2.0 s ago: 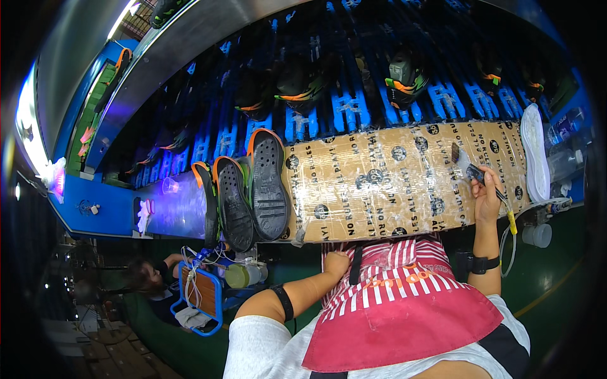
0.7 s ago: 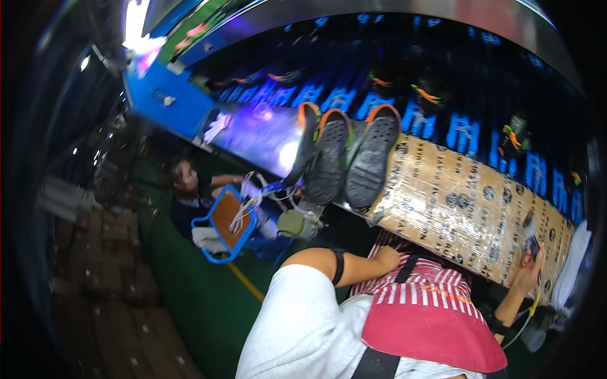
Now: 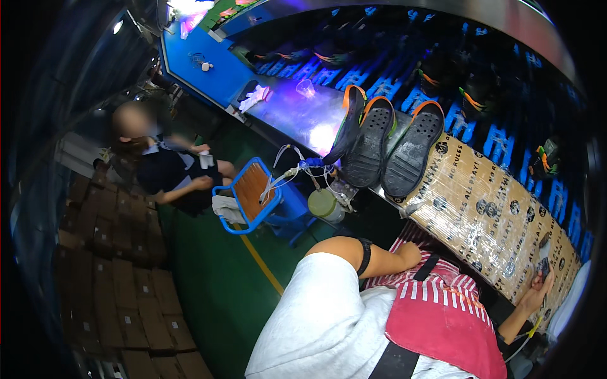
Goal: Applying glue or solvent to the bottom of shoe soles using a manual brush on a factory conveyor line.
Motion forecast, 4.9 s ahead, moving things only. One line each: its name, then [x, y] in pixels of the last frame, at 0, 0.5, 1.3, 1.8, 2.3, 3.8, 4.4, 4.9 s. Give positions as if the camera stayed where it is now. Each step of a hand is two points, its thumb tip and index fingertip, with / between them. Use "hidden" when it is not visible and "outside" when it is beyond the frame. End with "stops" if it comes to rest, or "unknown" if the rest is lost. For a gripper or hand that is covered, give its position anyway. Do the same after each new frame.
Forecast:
left hand: [413, 258]/[412, 257] [410, 258]/[410, 257] [410, 258]/[407, 257] [407, 254]/[405, 253] [408, 254]/[405, 255] [410, 254]/[406, 256] [412, 252]/[408, 256] [404, 253]/[401, 253]

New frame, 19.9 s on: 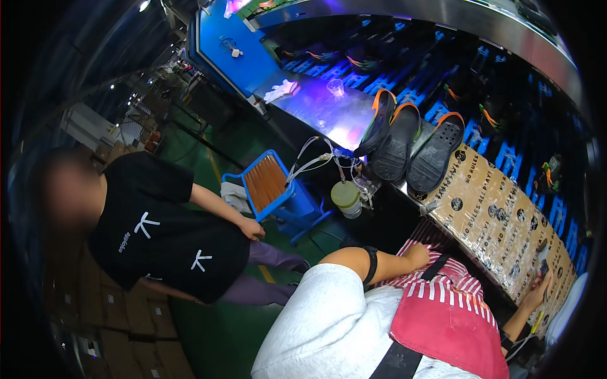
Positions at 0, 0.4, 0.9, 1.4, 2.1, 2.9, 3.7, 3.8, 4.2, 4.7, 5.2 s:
left hand: [425, 257]/[422, 257] [426, 257]/[423, 260] [425, 260]/[422, 259] [420, 260]/[420, 257] [314, 304]/[314, 290] [330, 319]/[326, 318] [336, 311]/[329, 311] [336, 312]/[329, 310] [337, 313]/[328, 309] [335, 315]/[330, 315] [337, 316]/[331, 317]

